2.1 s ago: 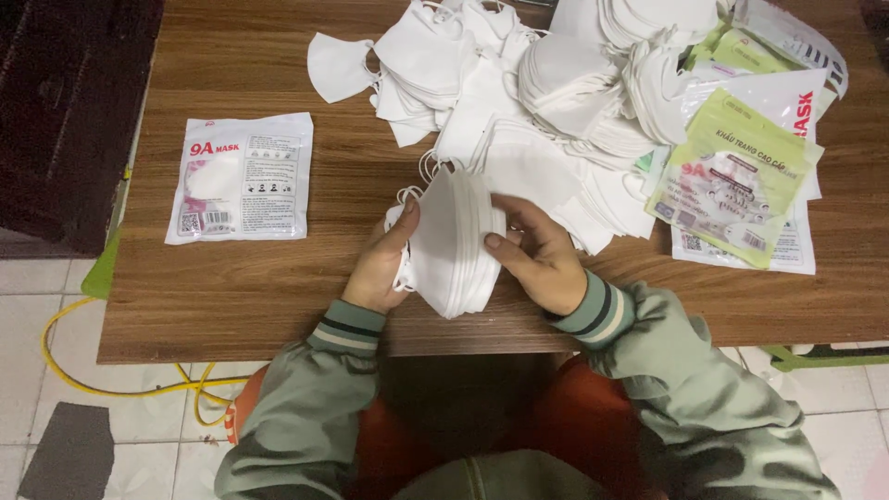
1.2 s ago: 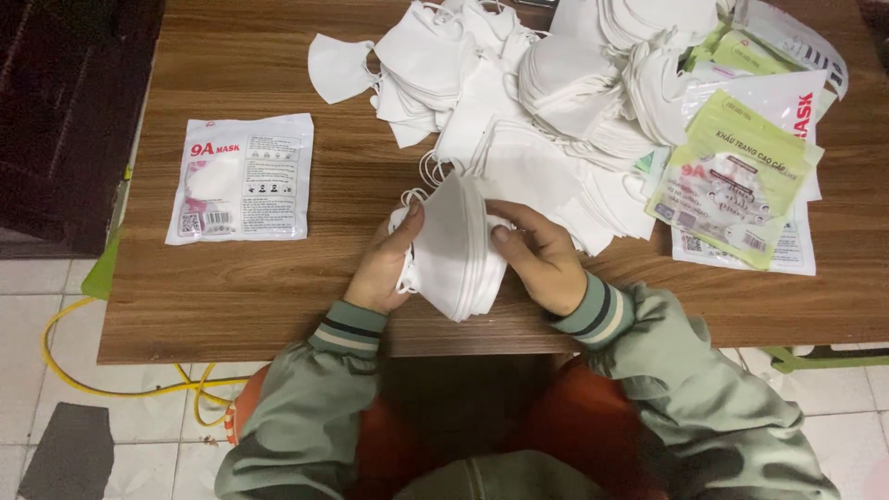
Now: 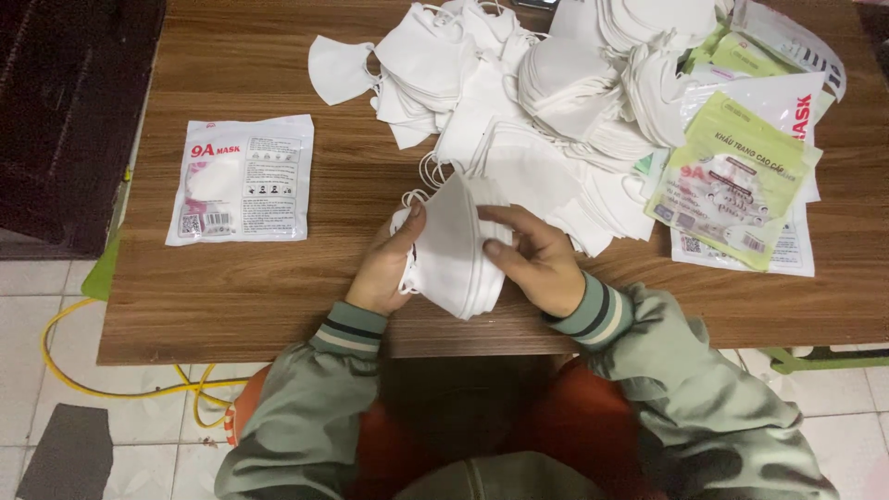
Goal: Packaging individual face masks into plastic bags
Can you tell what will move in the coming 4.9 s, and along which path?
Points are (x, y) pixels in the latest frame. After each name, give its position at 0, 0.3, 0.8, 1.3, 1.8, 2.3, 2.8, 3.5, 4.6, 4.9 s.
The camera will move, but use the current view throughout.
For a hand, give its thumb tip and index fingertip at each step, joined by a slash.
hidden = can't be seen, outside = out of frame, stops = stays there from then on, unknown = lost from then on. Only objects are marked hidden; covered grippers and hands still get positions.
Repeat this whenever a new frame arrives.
stack of white face masks: (454, 246) (459, 247) (588, 121) (456, 209) (470, 259) (178, 160) (60, 205) (98, 193) (386, 184) (404, 194)
green plastic mask bag: (732, 181) (732, 181) (732, 181) (732, 181) (732, 181) (722, 172) (718, 124) (369, 296) stops
left hand: (426, 203)/(441, 201) (431, 204)/(443, 204) (439, 216)/(429, 203) (457, 234)/(436, 201) (453, 235)/(446, 202) (232, 183)/(231, 160) (130, 214)/(131, 192) (164, 209)/(174, 195) (406, 207)/(403, 206) (419, 234)/(385, 182)
right hand: (489, 243)/(482, 208) (481, 257)/(499, 176) (629, 143)/(652, 110) (486, 232)/(497, 183) (490, 264)/(486, 224) (683, 257)/(696, 205) (738, 177)/(745, 178) (306, 281)/(317, 234) (347, 144)/(313, 64) (533, 238)/(501, 200)

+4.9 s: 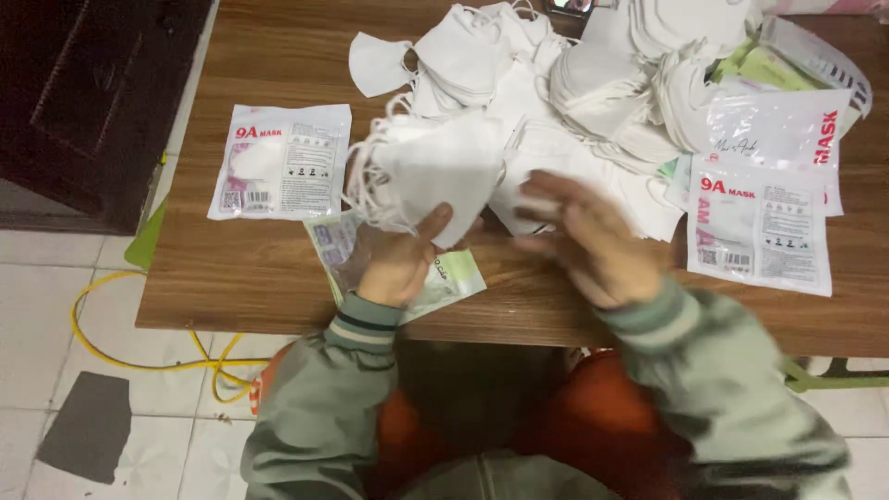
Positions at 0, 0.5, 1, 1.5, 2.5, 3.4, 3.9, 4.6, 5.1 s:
stack of white face masks: (438, 174) (572, 172) (594, 173) (469, 237) (476, 245) (422, 342) (438, 375) (444, 284) (425, 267)
green plastic mask bag: (403, 268) (391, 249) (408, 246) (404, 252) (398, 257) (421, 321) (445, 361) (445, 254) (423, 238)
left hand: (449, 211)/(419, 162) (460, 233)/(442, 202) (470, 256)/(473, 210) (454, 236)/(446, 227) (463, 263)/(458, 240) (461, 268)/(471, 269) (435, 293)/(427, 238) (393, 210)/(398, 203) (371, 186)/(349, 167)
right hand: (565, 212)/(535, 177) (552, 156)/(576, 125) (578, 160)/(603, 135) (472, 228)/(463, 221) (445, 268)/(441, 252) (441, 291)/(430, 265) (434, 327)/(424, 263) (488, 249)/(493, 208) (437, 243)/(446, 224)

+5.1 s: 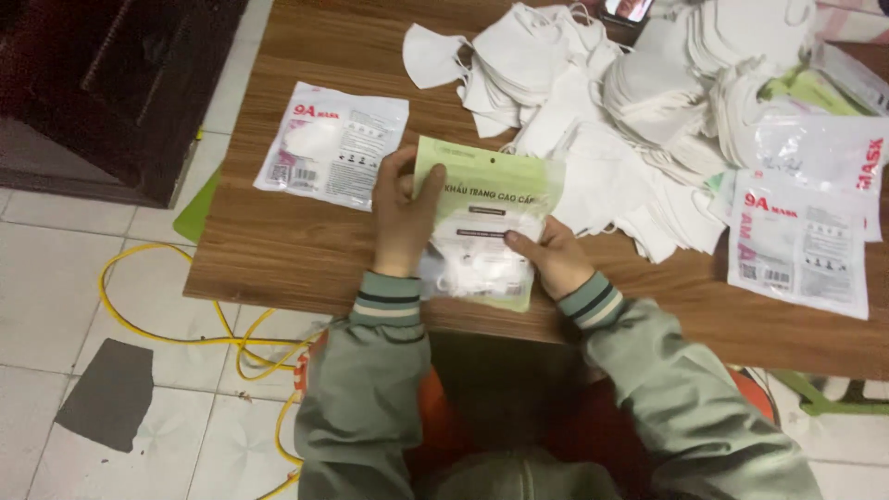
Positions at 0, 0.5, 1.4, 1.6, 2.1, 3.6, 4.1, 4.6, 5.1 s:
stack of white face masks: (479, 254) (436, 182) (419, 164) stops
green plastic mask bag: (483, 225) (439, 169) (423, 155) stops
stack of white face masks: hidden hidden (580, 185) (583, 188) (577, 211) (556, 230) (555, 233) (532, 215) (526, 204)
white face mask: hidden hidden hidden hidden hidden (627, 159) (627, 159) (604, 174) (612, 179)
left hand: (440, 169)/(416, 150) (372, 163)/(341, 137) (513, 174)/(504, 152) (532, 195)/(523, 175) (562, 227)/(570, 197) (542, 188)/(552, 190) (549, 191)/(555, 192) (517, 180)/(528, 183) (512, 177)/(521, 178)
right hand: (498, 230)/(505, 213) (447, 160)/(471, 141) (601, 199)/(627, 164) (601, 201)/(628, 158) (600, 191)/(588, 174) (574, 207)/(576, 203) (568, 212)/(569, 204) (620, 183)/(631, 153) (637, 169)/(642, 159)

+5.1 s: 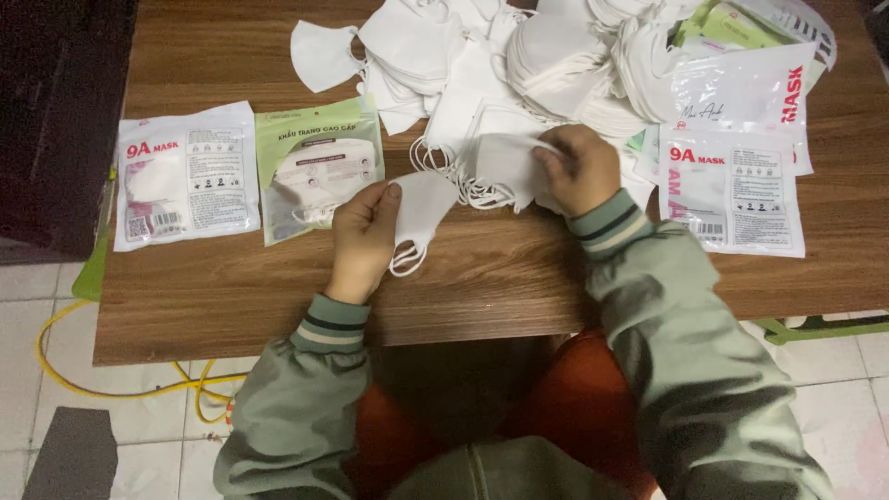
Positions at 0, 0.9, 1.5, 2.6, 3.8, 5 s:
stack of white face masks: (421, 211) (451, 229) (436, 218) (439, 221) (438, 222) (452, 227)
white face mask: (511, 167) (461, 223) (473, 209) hidden hidden hidden
left hand: (394, 187)/(407, 186) (413, 185)/(434, 187) (398, 187)/(414, 186) (410, 203)/(423, 187) (410, 195)/(417, 192) (414, 195)/(425, 197)
right hand: (538, 150)/(541, 139) (475, 199)/(478, 187) (498, 182)/(495, 174) (530, 173)/(539, 128) (526, 171)/(535, 127) (480, 199)/(480, 196)

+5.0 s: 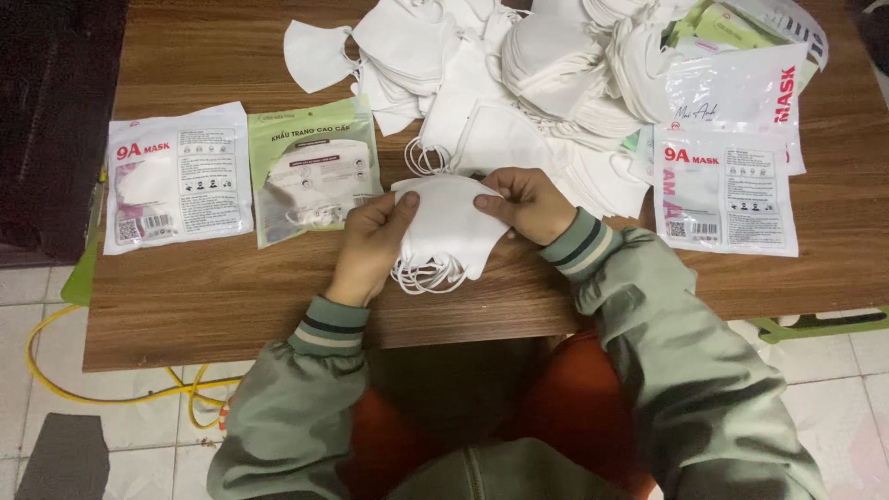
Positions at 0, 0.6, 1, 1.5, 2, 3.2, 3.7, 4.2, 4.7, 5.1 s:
stack of white face masks: (447, 229) (448, 231) (425, 216) (424, 214) (423, 213) (446, 230) (421, 212) (423, 210) (425, 210) (377, 173)
white face mask: hidden hidden hidden hidden hidden (500, 142) (497, 146) (512, 139) (431, 204) hidden
left hand: (409, 198)/(420, 199) (423, 200)/(433, 200) (393, 187)/(407, 184) (392, 185)/(405, 184) (390, 185)/(403, 183) (419, 194)/(432, 200) (384, 184)/(397, 183) (395, 201)/(405, 185) (392, 184)/(396, 180) (341, 161)/(345, 153)
right hand: (475, 200)/(475, 197) (469, 202)/(471, 200) (525, 168)/(524, 135) (524, 155)/(519, 135) (528, 172)/(536, 119) (477, 201)/(480, 199) (522, 173)/(533, 122) (556, 133)/(557, 123) (479, 166)/(480, 154) (480, 141)/(494, 85)

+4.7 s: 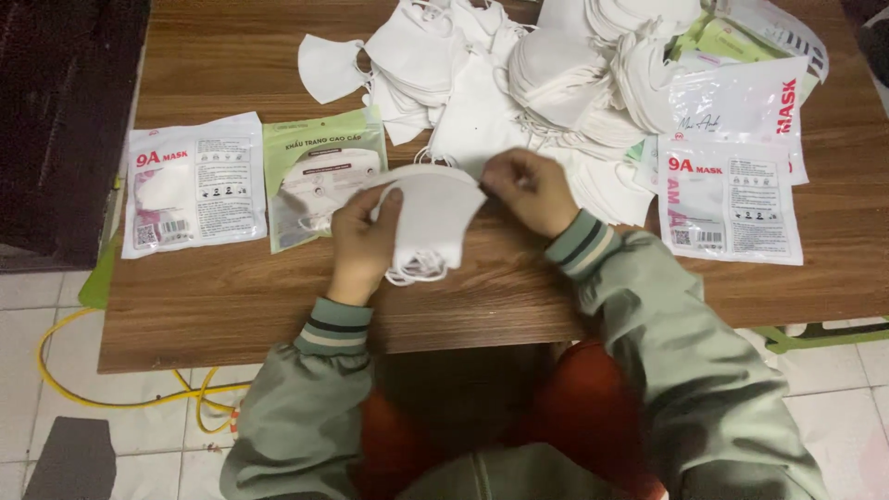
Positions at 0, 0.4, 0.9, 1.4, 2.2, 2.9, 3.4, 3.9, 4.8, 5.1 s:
stack of white face masks: (431, 217) (384, 180) (388, 188) (461, 235) (468, 239) (476, 240) (368, 169) (390, 188) (454, 236) (399, 194)
white face mask: (472, 122) (473, 124) (510, 160) (469, 229) hidden hidden hidden hidden hidden hidden
white face mask: hidden hidden hidden (476, 137) (476, 137) (476, 137) (467, 141) (504, 140) (462, 232) hidden
left hand: (399, 191)/(403, 187) (349, 169)/(353, 161) (355, 172)/(359, 165) (417, 196)/(432, 198) (431, 193)/(448, 196) (441, 196)/(455, 206) (318, 153)/(324, 150) (360, 169)/(362, 163) (437, 218)/(435, 205) (364, 181)/(357, 168)
right hand: (484, 174)/(486, 162) (485, 150)/(499, 95) (541, 140)/(549, 113) (486, 204)/(486, 183) (493, 198)/(486, 186) (504, 199)/(501, 193) (485, 159)/(492, 121) (528, 130)/(532, 116) (487, 214)/(497, 198) (561, 176)/(565, 163)

